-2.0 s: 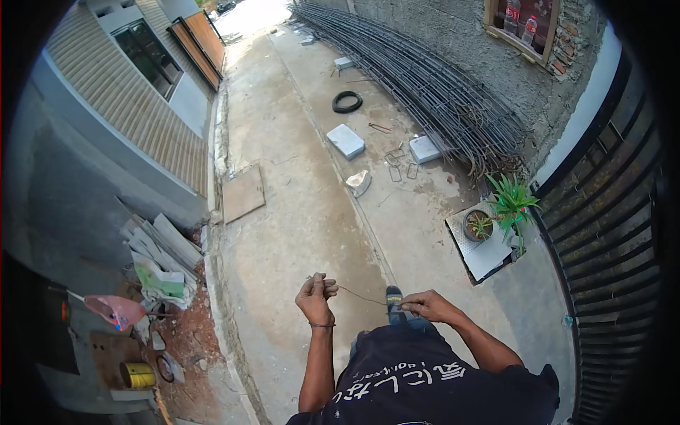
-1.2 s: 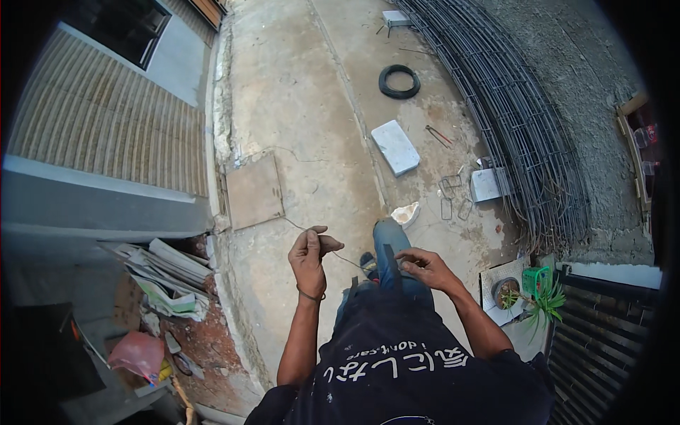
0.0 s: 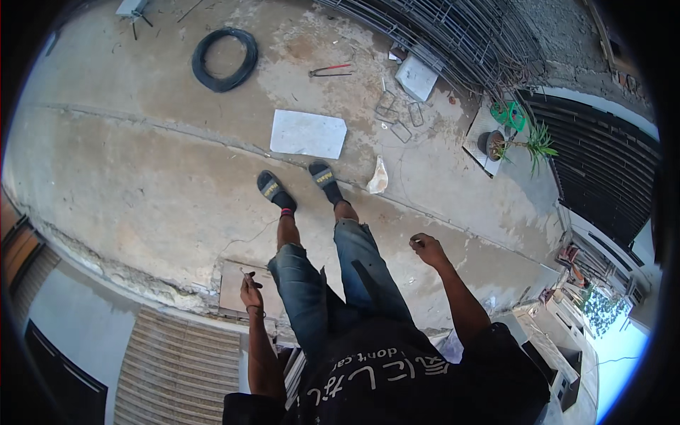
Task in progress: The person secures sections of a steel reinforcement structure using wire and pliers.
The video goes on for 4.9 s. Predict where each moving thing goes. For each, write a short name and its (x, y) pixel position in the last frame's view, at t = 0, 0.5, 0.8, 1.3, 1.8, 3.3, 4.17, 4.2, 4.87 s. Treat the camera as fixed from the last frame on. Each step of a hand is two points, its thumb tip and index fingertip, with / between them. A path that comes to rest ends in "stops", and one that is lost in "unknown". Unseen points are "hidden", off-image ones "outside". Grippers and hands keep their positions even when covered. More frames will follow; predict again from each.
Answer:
bent tie wire strands: (245, 275) hidden hidden hidden hidden (121, 333) hidden hidden hidden
long thin tie wire: hidden hidden hidden (396, 155) (406, 155) (166, 337) hidden hidden (74, 54)
left hand: (247, 274)/(253, 272) (261, 245)/(257, 240) (264, 229)/(260, 233) (236, 266)/(234, 268) (231, 266)/(229, 269) (110, 326)/(111, 309) unknown
right hand: (409, 243)/(412, 240) (391, 170)/(393, 168) (384, 146)/(386, 142) (385, 150)/(386, 145) (414, 152)/(422, 159) (199, 320)/(191, 313) (28, 126)/(32, 120) (28, 124)/(32, 117) (77, 64)/(81, 63)

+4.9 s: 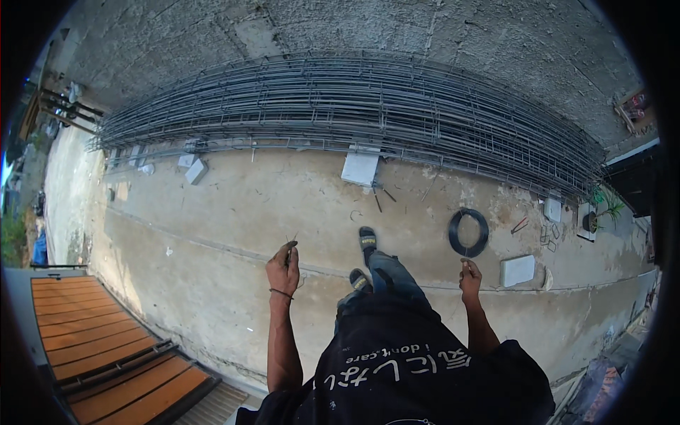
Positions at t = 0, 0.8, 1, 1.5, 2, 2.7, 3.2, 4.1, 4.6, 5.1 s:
pliers with black and yellow handles: (380, 193) (380, 193) (380, 193) (380, 193) (380, 193) (380, 193) (381, 199) (283, 200) (381, 233) (393, 206)
bent tie wire strands: (291, 250) (203, 253) (179, 269) (148, 260) (176, 210) (189, 280) (190, 276) (192, 268) (202, 206) (281, 177)
long thin tie wire: (466, 253) (315, 183) (289, 193) (209, 182) (167, 193) hidden hidden (183, 247) (205, 192) hidden
left hand: (293, 250)/(293, 244) (205, 242)/(201, 234) (175, 262)/(176, 253) (146, 248)/(149, 245) (177, 199)/(187, 199) (176, 262)/(182, 268) (165, 311)/(163, 313) (187, 256)/(192, 262) (201, 207)/(202, 205) (307, 198)/(301, 202)
right hand: (462, 260)/(459, 258) (334, 186)/(334, 183) (313, 187)/(316, 185) (236, 198)/(237, 197) (202, 219)/(203, 214) (386, 204)/(394, 192) (379, 201)/(384, 202) (280, 208)/(287, 207) (380, 239)/(387, 238) (391, 212)/(396, 209)

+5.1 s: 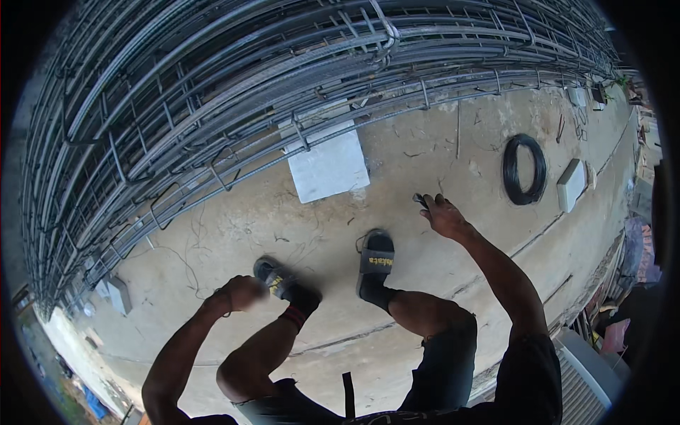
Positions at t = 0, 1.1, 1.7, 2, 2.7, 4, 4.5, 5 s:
pliers with black and yellow handles: (424, 203) (431, 192) (438, 210) stops
bent tie wire strands: (199, 287) (371, 184) (372, 182) (380, 180) (351, 161) (364, 175) (391, 212) (348, 187)
long thin tie wire: hidden hidden (339, 205) (355, 201) (468, 217) (455, 181) stops
left hand: (267, 291)/(262, 298) (375, 184)/(381, 182) (377, 173)/(381, 177) (382, 171)/(380, 175) (366, 154)/(367, 157) (312, 163)/(316, 162) (369, 217)/(373, 215) (335, 181)/(336, 181)
right hand: (423, 214)/(427, 200) (421, 194)/(429, 182) (404, 182)/(396, 181) (392, 177)/(386, 176) (522, 180)/(518, 173) (423, 193)/(420, 184) (442, 155)/(435, 147) (388, 192)/(399, 173)

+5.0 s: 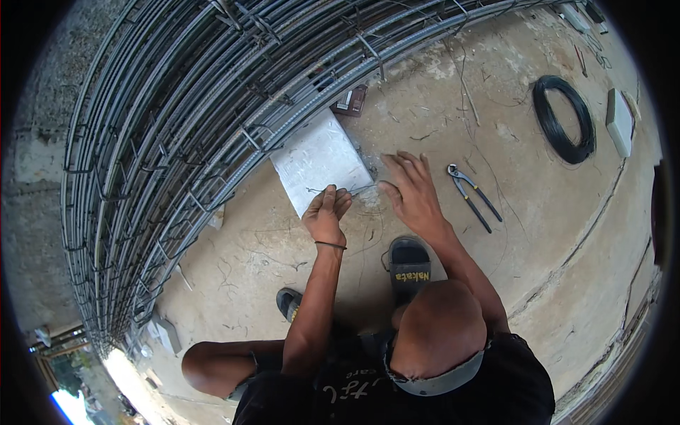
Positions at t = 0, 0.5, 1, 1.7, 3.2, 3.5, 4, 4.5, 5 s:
bent tie wire strands: (348, 191) (353, 177) (325, 162) (327, 156) (313, 141) (307, 145) (306, 136) (301, 137) (299, 137)
left hand: (330, 187)/(335, 188) (256, 162)/(264, 157) (259, 162)/(262, 156) (264, 155)/(276, 140) (275, 162)/(285, 160) (282, 157)/(291, 155) (284, 154)/(298, 148) (283, 153)/(295, 148) (277, 151)/(284, 146)
right hand: (389, 181)/(391, 153) (334, 134)/(336, 141) (311, 112)/(321, 120) (312, 113)/(318, 118) (326, 148)/(331, 148) (337, 141)/(324, 136) (341, 126)/(321, 123) (329, 134)/(307, 131) (325, 135)/(313, 128)

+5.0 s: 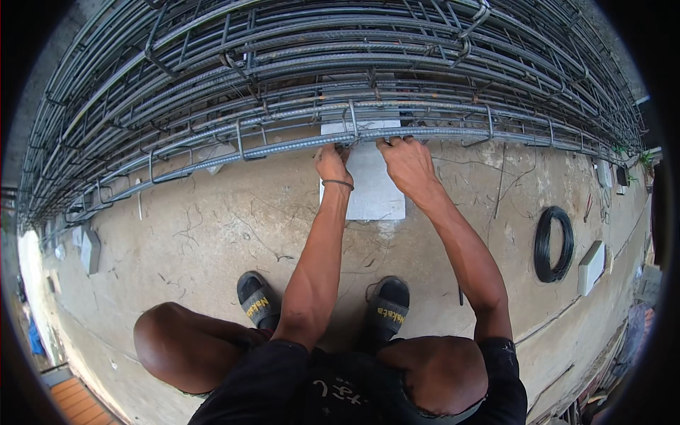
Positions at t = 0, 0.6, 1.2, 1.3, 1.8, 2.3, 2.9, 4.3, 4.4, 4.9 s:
bent tie wire strands: (362, 139) (360, 142) (356, 150) (355, 148) (353, 152) (354, 151) (348, 145) stops
left hand: (327, 137)/(335, 136) (334, 141)/(334, 145) (332, 144)/(338, 143) (332, 145)/(339, 145) (331, 143)/(340, 144) (337, 148)/(340, 146) (343, 149)/(339, 143) (342, 157)/(333, 142) (342, 156)/(334, 142) (335, 144)/(337, 141)
right hand: (393, 155)/(384, 141) (392, 152)/(377, 139) (376, 157)/(369, 148) (375, 154)/(368, 145) (358, 159)/(358, 150) (361, 155)/(362, 147) (367, 148)/(362, 139) (363, 151)/(362, 141) stops

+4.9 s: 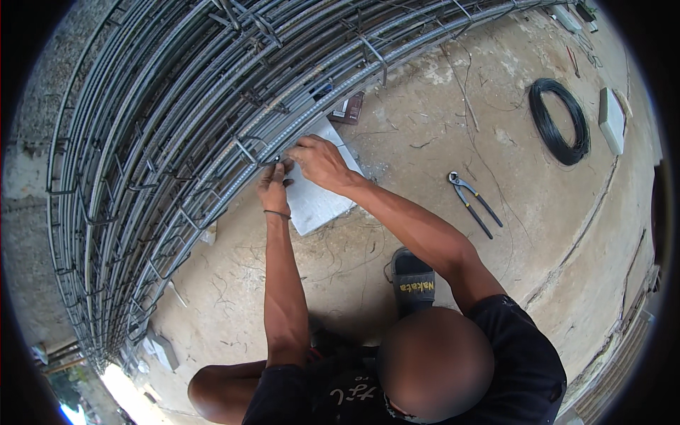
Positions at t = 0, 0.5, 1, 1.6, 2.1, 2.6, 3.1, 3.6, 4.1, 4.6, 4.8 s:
pliers with black and yellow handles: (470, 199) (470, 199) (470, 199) (470, 199) (470, 199) (470, 199) (470, 199) (470, 197) (470, 196) (340, 152) (322, 153)
bent tie wire strands: (286, 158) (287, 153) (287, 154) (289, 155) (289, 158) (288, 158) (298, 171) (308, 183) (312, 175) stops
left hand: (281, 165)/(283, 160) (282, 158)/(279, 156) (285, 155)/(283, 154) (285, 159)/(283, 156) (285, 164)/(284, 160) (279, 165)/(282, 159) (273, 160)/(280, 154) (290, 160)/(285, 157) (291, 153)/(289, 154) (290, 160)/(289, 156) (289, 162)/(287, 156)
right hand: (302, 159)/(290, 153) (303, 151)/(295, 146) (307, 153)/(296, 148) (306, 157)/(295, 151) (305, 162)/(297, 156) (300, 158)/(300, 154) (291, 156)/(295, 166) (441, 197)/(446, 175) (488, 222)/(486, 206) (382, 164)/(375, 149) (358, 164)/(354, 151)

